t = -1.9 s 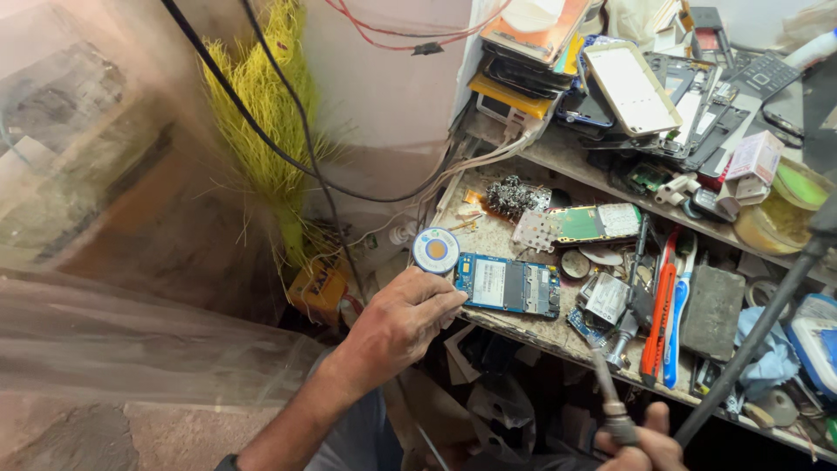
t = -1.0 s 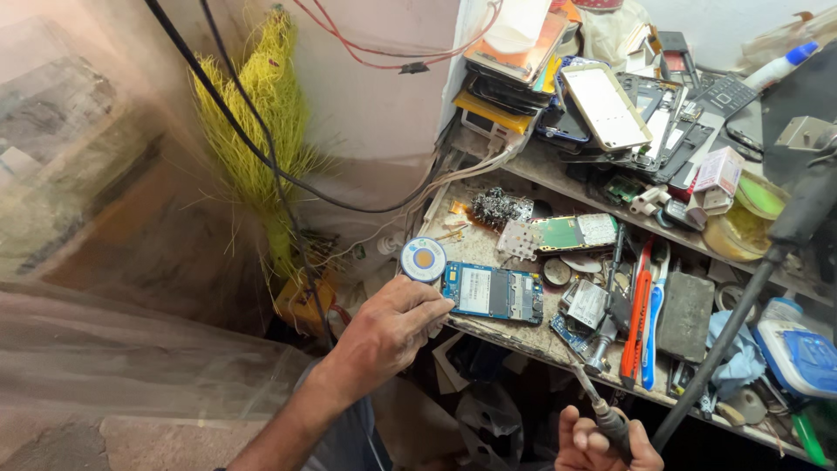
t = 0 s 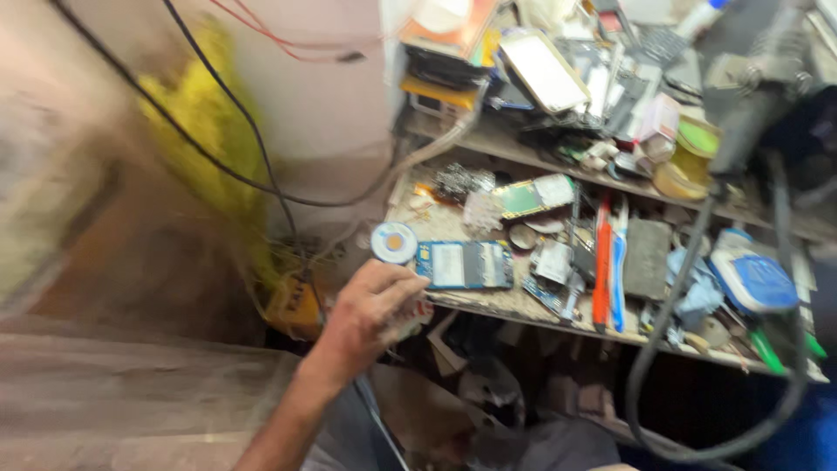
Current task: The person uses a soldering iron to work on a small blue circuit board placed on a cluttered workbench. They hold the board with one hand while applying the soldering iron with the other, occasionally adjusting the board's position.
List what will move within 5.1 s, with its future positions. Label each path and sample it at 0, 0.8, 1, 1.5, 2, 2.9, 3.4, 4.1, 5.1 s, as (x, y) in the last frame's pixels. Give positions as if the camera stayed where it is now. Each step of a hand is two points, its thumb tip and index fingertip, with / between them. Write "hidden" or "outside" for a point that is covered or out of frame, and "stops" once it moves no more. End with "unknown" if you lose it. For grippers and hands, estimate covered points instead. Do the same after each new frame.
blue-handled soldering iron: (559, 352) (582, 300) (582, 290) (658, 356) (609, 369) (600, 364) stops
left hand: (410, 318)/(424, 281) (419, 307)/(423, 282) (419, 300)/(424, 280) (419, 302)/(426, 281) (421, 309)/(427, 282) (422, 299)/(425, 278) stops
right hand: (496, 454)/(521, 450) (547, 276)/(564, 260) (553, 267)/(569, 250) (687, 369)/(652, 348) (599, 356)/(598, 346) (585, 343)/(585, 345) stops

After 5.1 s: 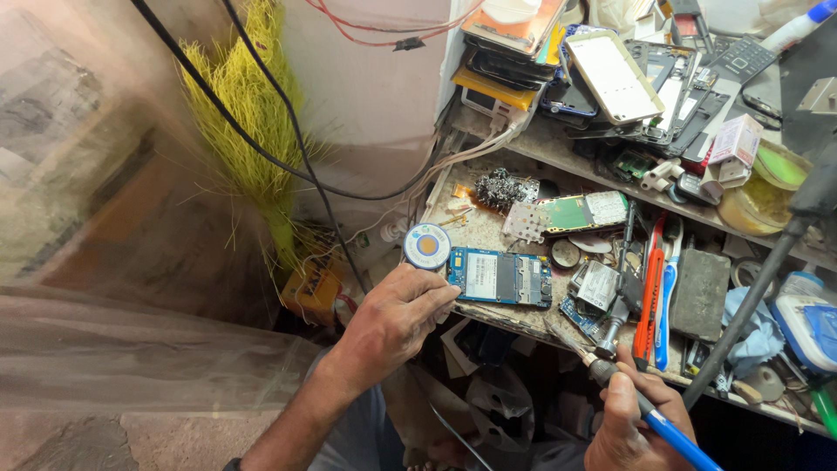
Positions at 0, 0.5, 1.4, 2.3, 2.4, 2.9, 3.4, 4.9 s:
blue-handled soldering iron: (634, 398) (634, 398) (547, 361) stops
right hand: (621, 377)/(622, 372) (626, 379)/(625, 378) (532, 342)/(535, 331) stops

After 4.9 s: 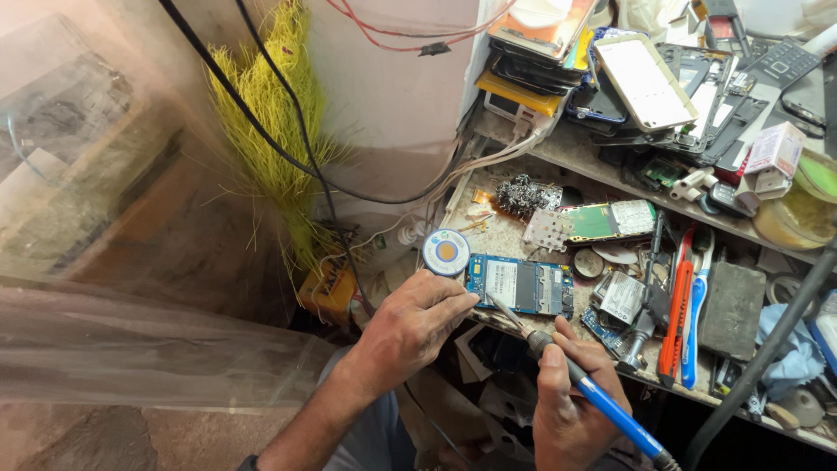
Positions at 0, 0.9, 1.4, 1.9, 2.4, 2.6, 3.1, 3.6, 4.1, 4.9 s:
blue-handled soldering iron: (570, 372) (608, 382) (611, 382) (612, 383) (612, 385) (611, 382) (611, 381) (612, 382) (611, 382) (614, 391)
left hand: (465, 318)/(475, 300) (487, 319)/(485, 294) (488, 313)/(498, 276) (492, 309)/(486, 294) (492, 307)/(488, 294) (494, 303)/(490, 291) (492, 313)/(484, 288) (491, 304)/(485, 289) (494, 304)/(490, 282) (521, 336)/(484, 304)
right hand: (550, 350)/(556, 340) (593, 359)/(593, 346) (597, 357)/(594, 347) (595, 358)/(594, 348) (596, 361)/(594, 350) (596, 358)/(594, 349) (595, 359)/(593, 348) (597, 359)/(596, 347) (595, 357)/(593, 346) (594, 364)/(594, 352)

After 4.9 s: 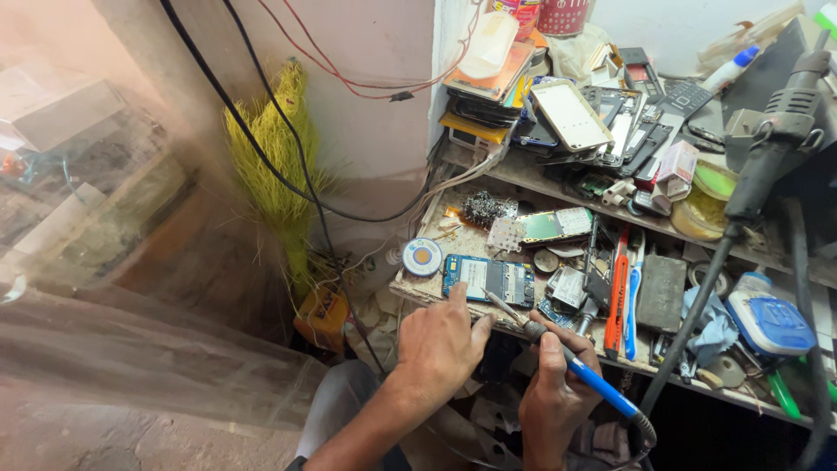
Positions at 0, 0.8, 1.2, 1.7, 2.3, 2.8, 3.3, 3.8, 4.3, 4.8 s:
blue-handled soldering iron: (568, 357) (569, 358) (573, 357) (636, 390) (636, 390) (609, 382) (536, 315) (507, 300) stops
left hand: (490, 318)/(460, 295) (489, 322)/(464, 291) (469, 298)/(452, 288) (521, 306)/(507, 300) (522, 287)/(504, 286) (462, 294)/(463, 266) (432, 281)/(418, 241) (440, 276)/(432, 249) stops
right hand: (550, 335)/(550, 328) (551, 335)/(551, 326) (556, 335)/(554, 327) (625, 371)/(620, 357) (624, 368)/(617, 360) (596, 362)/(596, 349) (515, 297)/(522, 281) (488, 285)/(493, 265) (484, 287)/(485, 267) (480, 287)/(483, 267)

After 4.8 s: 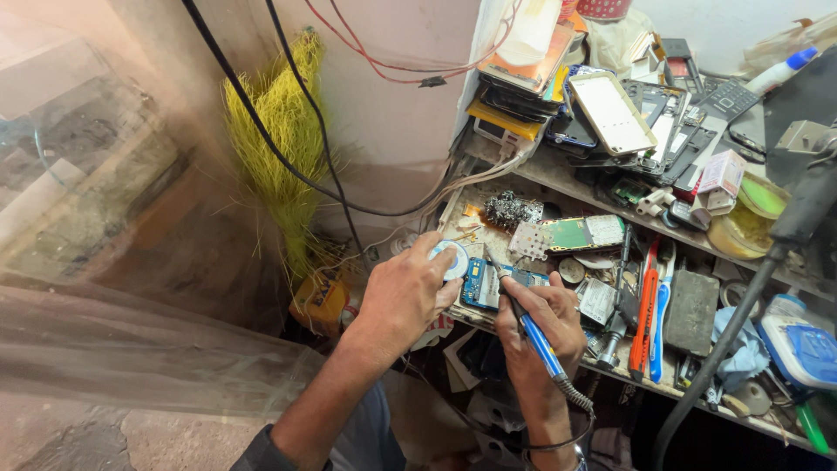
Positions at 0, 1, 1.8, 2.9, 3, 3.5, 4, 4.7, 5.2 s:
blue-handled soldering iron: (526, 319) (592, 431) (588, 432) (635, 410) (635, 410) (636, 410) (636, 409) (644, 413) (593, 374)
left hand: (460, 288)/(452, 255) (486, 312)/(483, 256) (472, 322)/(466, 296) (466, 310)/(462, 296) stops
right hand: (501, 298)/(508, 278) (588, 422)/(596, 408) (589, 424)/(591, 407) (624, 382)/(615, 383) (623, 381)/(617, 381) (623, 380)/(615, 381) (624, 379)/(616, 379) (648, 390)/(628, 386) (585, 341)/(570, 344)

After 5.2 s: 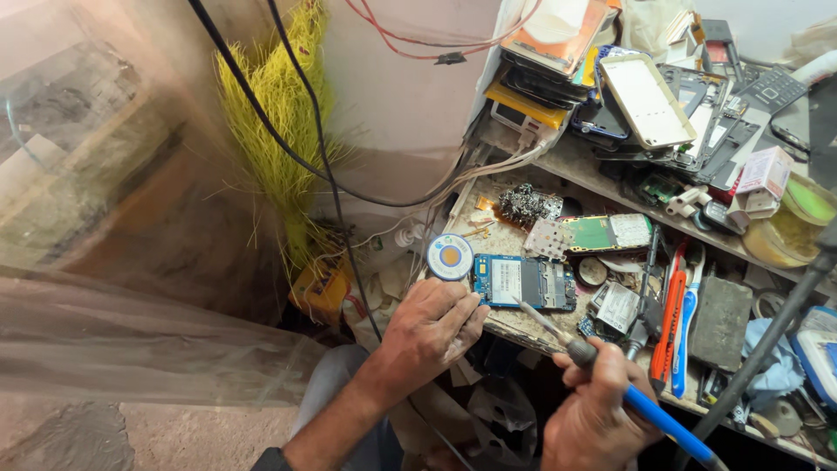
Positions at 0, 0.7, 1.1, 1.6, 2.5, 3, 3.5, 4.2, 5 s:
blue-handled soldering iron: (620, 386) (595, 364) stops
right hand: (613, 350)/(594, 351) (583, 329)/(572, 329) stops

